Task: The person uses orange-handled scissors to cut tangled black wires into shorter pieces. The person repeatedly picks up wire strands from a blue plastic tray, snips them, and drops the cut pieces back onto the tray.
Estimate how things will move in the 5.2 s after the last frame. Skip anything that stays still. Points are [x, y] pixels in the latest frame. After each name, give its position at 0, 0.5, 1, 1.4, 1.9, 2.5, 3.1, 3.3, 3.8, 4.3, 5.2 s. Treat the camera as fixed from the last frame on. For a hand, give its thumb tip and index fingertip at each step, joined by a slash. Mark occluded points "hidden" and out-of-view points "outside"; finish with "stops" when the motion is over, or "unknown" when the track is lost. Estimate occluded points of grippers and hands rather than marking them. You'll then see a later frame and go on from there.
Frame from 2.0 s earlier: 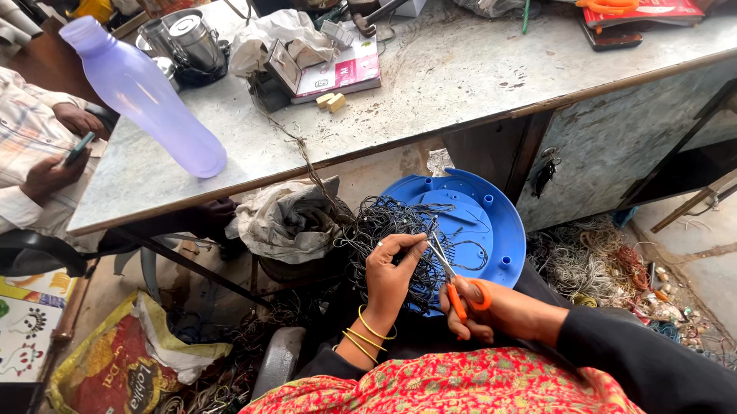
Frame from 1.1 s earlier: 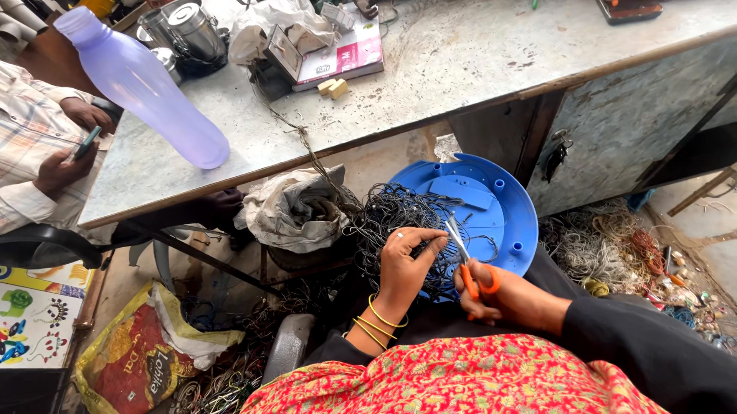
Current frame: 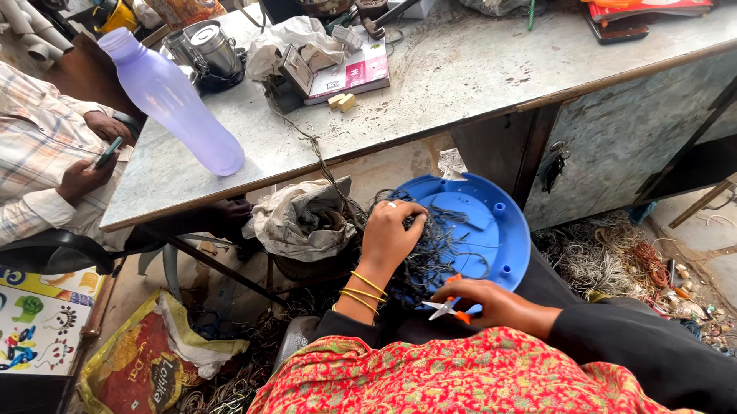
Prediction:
orange-handled scissors: [451, 306] [494, 301] [463, 270] [458, 260] [481, 259] [482, 249] [456, 286] [459, 283] [461, 276] [462, 274] [453, 285]
tangled black wire bundle: [417, 244] [423, 259] [411, 245] [412, 244] [421, 257] [418, 246] [419, 245] [414, 243] [413, 240] [416, 251] [412, 246]
left hand: [422, 215]/[422, 212] [426, 230]/[426, 224] [423, 229]/[422, 223] [429, 240]/[430, 234] [427, 250]/[426, 242] [423, 266]/[417, 260] [414, 238]/[416, 231] [414, 239]/[414, 232] [435, 258]/[436, 248] [392, 231]/[397, 227] [386, 256]/[391, 251]
right hand: [462, 320]/[435, 299] [482, 325]/[465, 291] [473, 258]/[454, 297] [466, 251]/[454, 288] [491, 258]/[471, 282] [491, 245]/[467, 272] [465, 283]/[461, 319] [476, 275]/[462, 315] [478, 267]/[455, 310] [464, 278]/[459, 302] [458, 289]/[457, 314]

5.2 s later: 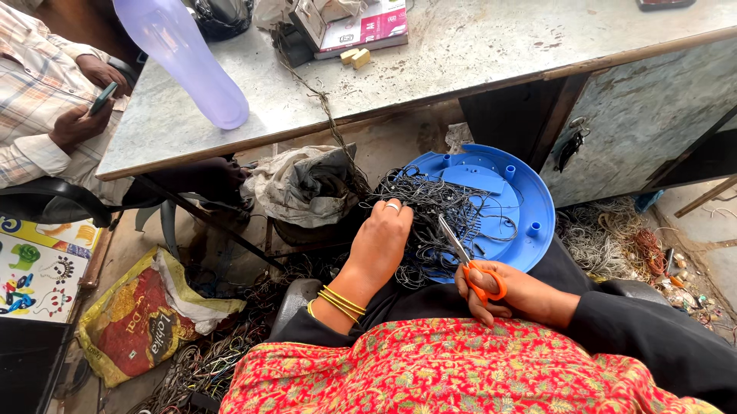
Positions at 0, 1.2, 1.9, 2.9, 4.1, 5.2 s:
orange-handled scissors: [466, 262] [477, 261] [473, 254] [470, 261] [475, 249] [506, 245]
tangled black wire bundle: [426, 219] [437, 220] [427, 209] [423, 214] [439, 218] [447, 199]
left hand: [397, 227]/[403, 223] [437, 220]/[435, 213] [445, 231]/[449, 224] [426, 245]/[423, 239] [430, 227]/[430, 217] [423, 216]/[421, 206]
right hand: [472, 267]/[468, 292] [500, 259]/[473, 297] [492, 250]/[460, 285] [471, 276]/[467, 291] [492, 237]/[463, 281] [491, 270]/[510, 261]

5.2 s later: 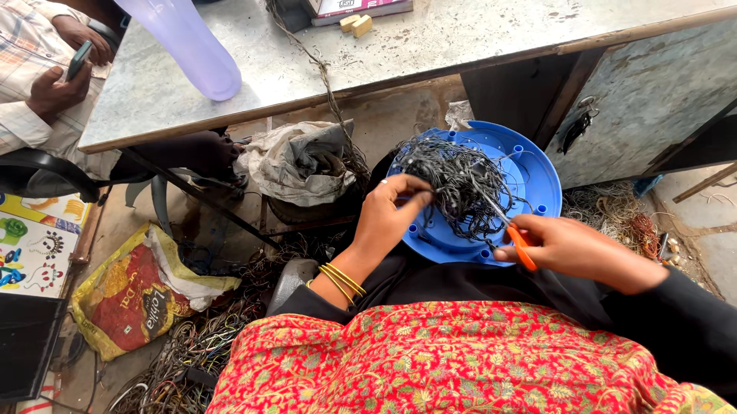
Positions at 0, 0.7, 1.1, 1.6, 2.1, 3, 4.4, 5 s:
orange-handled scissors: [511, 230] [568, 229] [575, 228] [576, 219] [562, 191] [486, 188] [482, 171] [497, 171]
tangled black wire bundle: [451, 182] [454, 161] [456, 142] [439, 163] [450, 170] [444, 170] [433, 153] [425, 161]
left hand: [426, 199]/[424, 188] [439, 181]/[411, 142] [432, 166]/[406, 142] [412, 163]/[393, 133] [449, 241]/[445, 242] [433, 248]/[431, 251] [450, 202]/[448, 198] [470, 231]/[488, 210]
right hand: [495, 255]/[514, 247] [573, 262]/[577, 213] [594, 258]/[584, 211] [574, 257]/[588, 200] [546, 227]/[564, 185] [477, 206]/[466, 182] [472, 191]/[456, 161] [491, 192]/[477, 170]

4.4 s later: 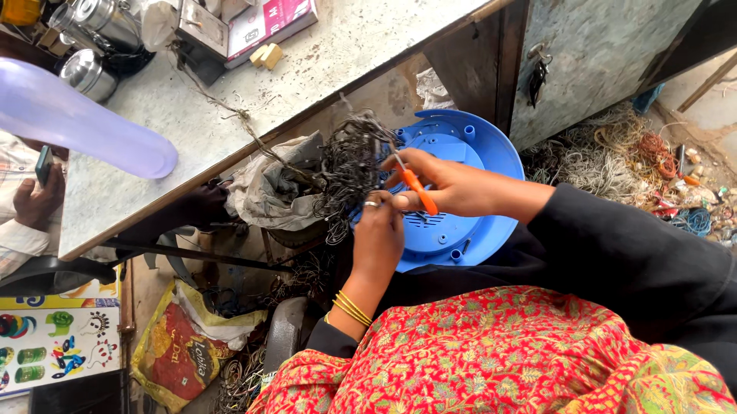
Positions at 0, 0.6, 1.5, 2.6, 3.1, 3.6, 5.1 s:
orange-handled scissors: [408, 176] [436, 162] [443, 143] [460, 196] [472, 200] [550, 144] [457, 229]
tangled black wire bundle: [357, 170] [359, 175] [370, 169] [367, 178] [350, 191] stops
left hand: [400, 206]/[398, 202] [427, 230]/[438, 204] [489, 244]/[475, 191] [401, 224]/[407, 202] [383, 212]/[392, 191] [400, 204]/[389, 198] [385, 211]/[363, 203]
right hand: [395, 204]/[385, 170] [432, 187]/[420, 165] [436, 170]/[422, 141] [454, 242]/[463, 195] [480, 232]/[482, 182] [544, 192]/[570, 124] [453, 253]/[459, 250]

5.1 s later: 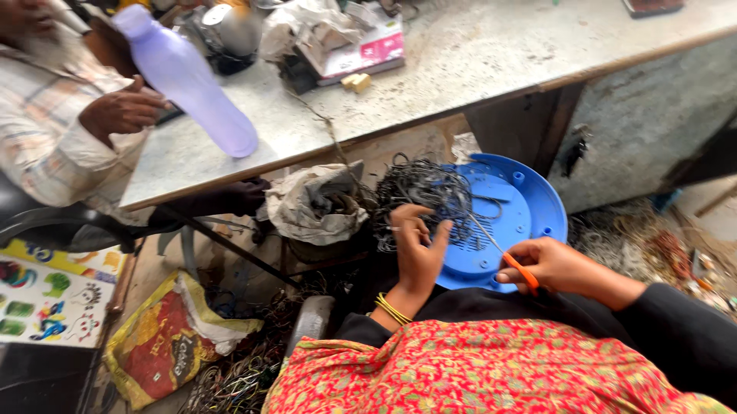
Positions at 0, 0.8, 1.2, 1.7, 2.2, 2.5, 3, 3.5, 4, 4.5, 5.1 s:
orange-handled scissors: [507, 256] [509, 257] [505, 263] [498, 263] [507, 264] [511, 270] [531, 242] [516, 249] [505, 276] [512, 265] [514, 252]
left hand: [452, 223]/[434, 212] [459, 233]/[449, 229] [455, 232]/[451, 230] [465, 236]/[454, 217] [474, 245]/[463, 229] [476, 260]/[469, 240] [474, 254]/[464, 245] [434, 172]/[431, 161] [452, 217]/[450, 211] [468, 232]/[467, 225] [483, 240]/[482, 233]
right hand: [501, 277]/[503, 278] [503, 274]/[510, 272] [505, 285]/[503, 279] [501, 285]/[494, 283] [509, 292]/[506, 285] [525, 299]/[516, 286] [532, 262]/[532, 266] [514, 279]/[508, 264] [522, 303]/[501, 308] [540, 269]/[505, 301] [517, 257]/[509, 280]

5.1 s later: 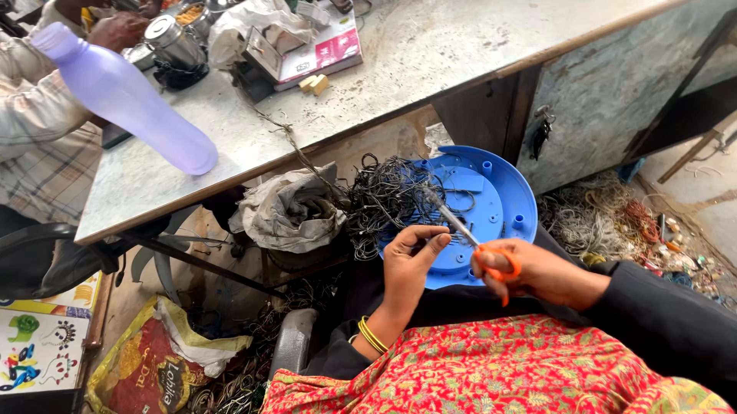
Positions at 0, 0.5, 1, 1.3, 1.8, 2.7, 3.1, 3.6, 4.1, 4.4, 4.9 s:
orange-handled scissors: [479, 247] [491, 233] [455, 262] [454, 257] [456, 258] [466, 251] [468, 247] [471, 254] [464, 261] [465, 261] [475, 257]
left hand: [447, 238]/[446, 231] [395, 204]/[398, 193] [401, 203]/[394, 185] [411, 215]/[410, 208] [416, 225]/[413, 221] [432, 236]/[430, 230] [444, 242]/[441, 231] [420, 229]/[419, 219] [419, 229]/[419, 218] [423, 231]/[423, 220] [433, 235]/[435, 226]
right hand: [482, 252]/[478, 275] [488, 247]/[483, 261] [455, 274]/[453, 288] [453, 267]/[452, 282] [456, 275]/[455, 282] [465, 268]/[467, 277] [463, 260]/[471, 270] [469, 268]/[470, 277] [469, 282]/[469, 288] [466, 278]/[463, 285] [475, 272]/[470, 284]

